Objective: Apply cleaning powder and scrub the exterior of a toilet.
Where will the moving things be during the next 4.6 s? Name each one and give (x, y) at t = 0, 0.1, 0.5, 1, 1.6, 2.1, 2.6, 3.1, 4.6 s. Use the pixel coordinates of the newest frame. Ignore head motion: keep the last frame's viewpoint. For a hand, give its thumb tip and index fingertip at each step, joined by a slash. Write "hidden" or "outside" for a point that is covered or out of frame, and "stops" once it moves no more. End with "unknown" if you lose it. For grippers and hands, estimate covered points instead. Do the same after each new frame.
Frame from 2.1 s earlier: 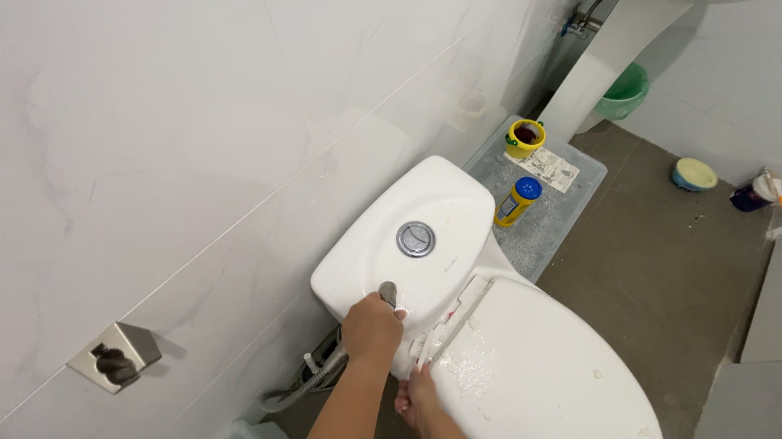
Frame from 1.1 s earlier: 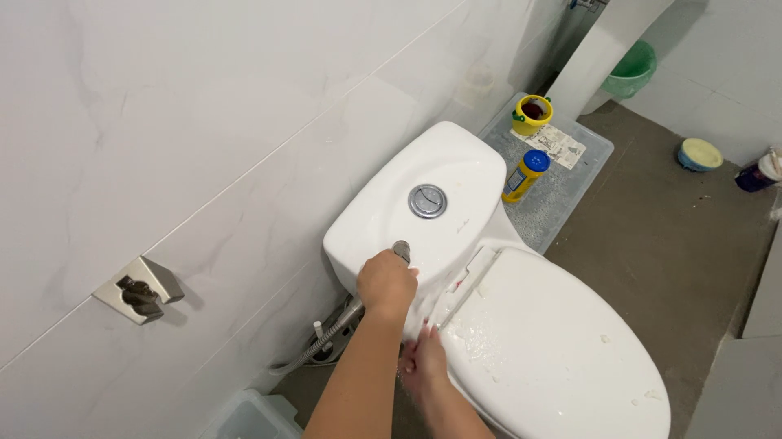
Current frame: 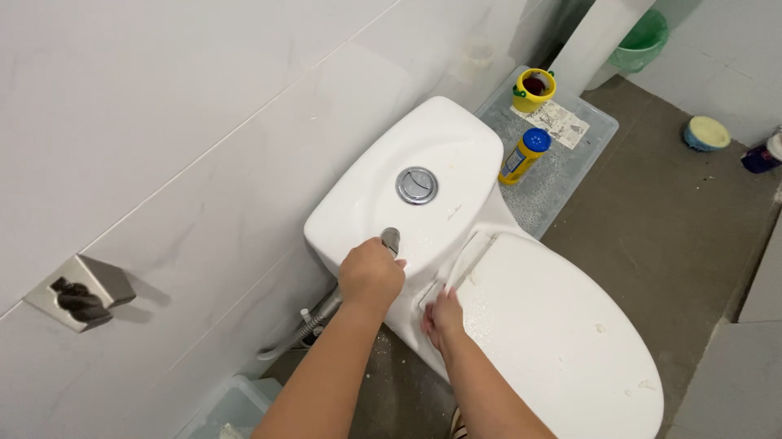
chrome bidet sprayer with hose: (390, 240) (393, 231) (425, 211) (376, 241) (305, 255) (285, 265) (293, 295) (301, 333) (42, 237)
white scrub brush: (464, 262) (466, 263) (461, 260) (482, 212) (421, 172) (389, 224) (374, 238) (380, 300) (376, 255)
left hand: (404, 263)/(383, 260) (409, 253)/(386, 252) (443, 228)/(421, 232) (407, 236)/(391, 253) (330, 248)/(324, 271) (308, 258)/(307, 277) (306, 296)/(304, 309) (309, 335)/(309, 345) (59, 218)/(73, 242)
right hand: (446, 288)/(448, 277) (452, 287)/(449, 277) (459, 272)/(449, 276) (482, 242)/(476, 237) (446, 223)/(438, 194) (426, 257)/(424, 236) (412, 273)/(396, 247) (430, 313)/(393, 298) (436, 298)/(396, 262)

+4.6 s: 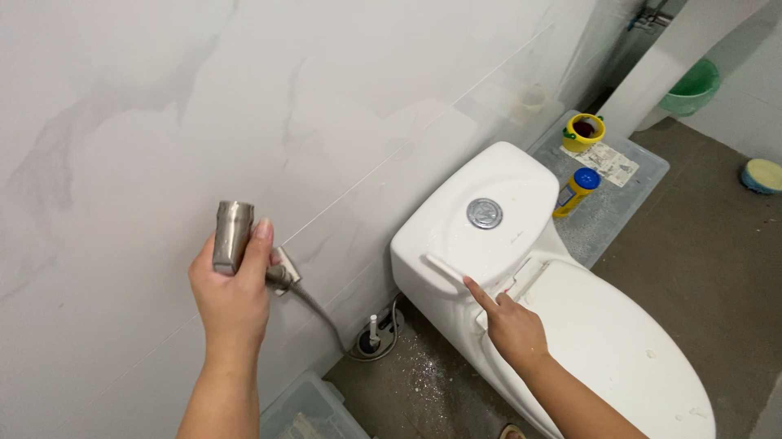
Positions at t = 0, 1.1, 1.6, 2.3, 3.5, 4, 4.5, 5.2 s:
chrome bidet sprayer with hose: (232, 237) (233, 277) stops
white scrub brush: (447, 271) (503, 180) (523, 159) (521, 195) (515, 264) (550, 189) (535, 173) (518, 162)
left hand: (266, 224)/(267, 242) (476, 262)/(439, 215) (465, 278)/(412, 220) (460, 279)/(410, 223) (482, 274)/(440, 223) (522, 252)/(478, 208) (527, 250)/(481, 205) (525, 242)/(480, 206)
right hand: (501, 315)/(466, 279) (537, 223)/(521, 190) (546, 200)/(529, 172) (556, 246)/(536, 207) (564, 306)/(531, 271) (572, 215)/(562, 198) (556, 196)/(544, 183) (544, 184)/(527, 172)

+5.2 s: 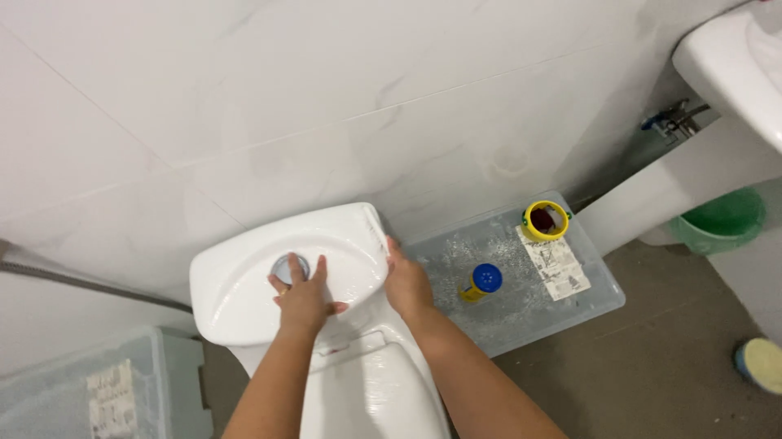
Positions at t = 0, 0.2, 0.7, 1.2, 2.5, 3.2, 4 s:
white scrub brush: (379, 232) (374, 258) (410, 304) (407, 311) (401, 298) (320, 341) (385, 316)
left hand: (346, 316)/(323, 260) (337, 311)/(314, 267) (342, 308)/(310, 265) (344, 308)/(309, 265) (343, 304)/(306, 266) (318, 314)/(276, 285) (309, 317)/(285, 284)
right hand: (391, 265)/(389, 245) (397, 281)/(389, 259) (414, 313)/(412, 301) (412, 315)/(407, 307) (410, 333)/(410, 318) (347, 336)/(336, 323) (431, 304)/(395, 305)

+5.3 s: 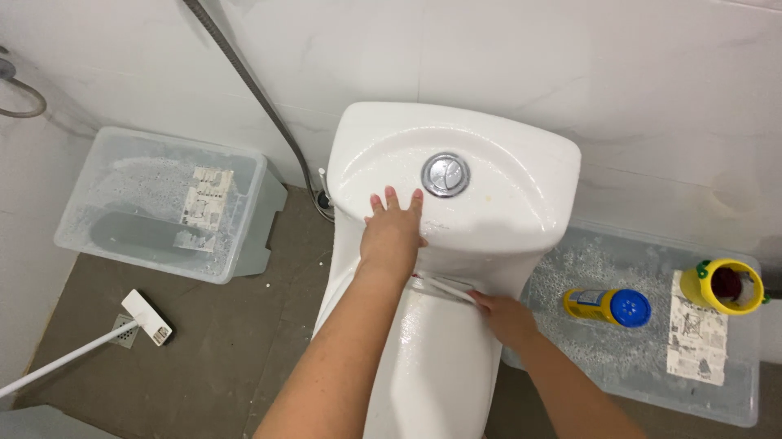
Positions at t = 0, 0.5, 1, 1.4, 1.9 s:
white scrub brush: (446, 289) (432, 350) (449, 385) (489, 346) (490, 358)
right hand: (479, 304)/(465, 291) (481, 366)/(454, 346) (483, 421)/(471, 392) (502, 379)/(502, 359) (503, 386)/(502, 365)

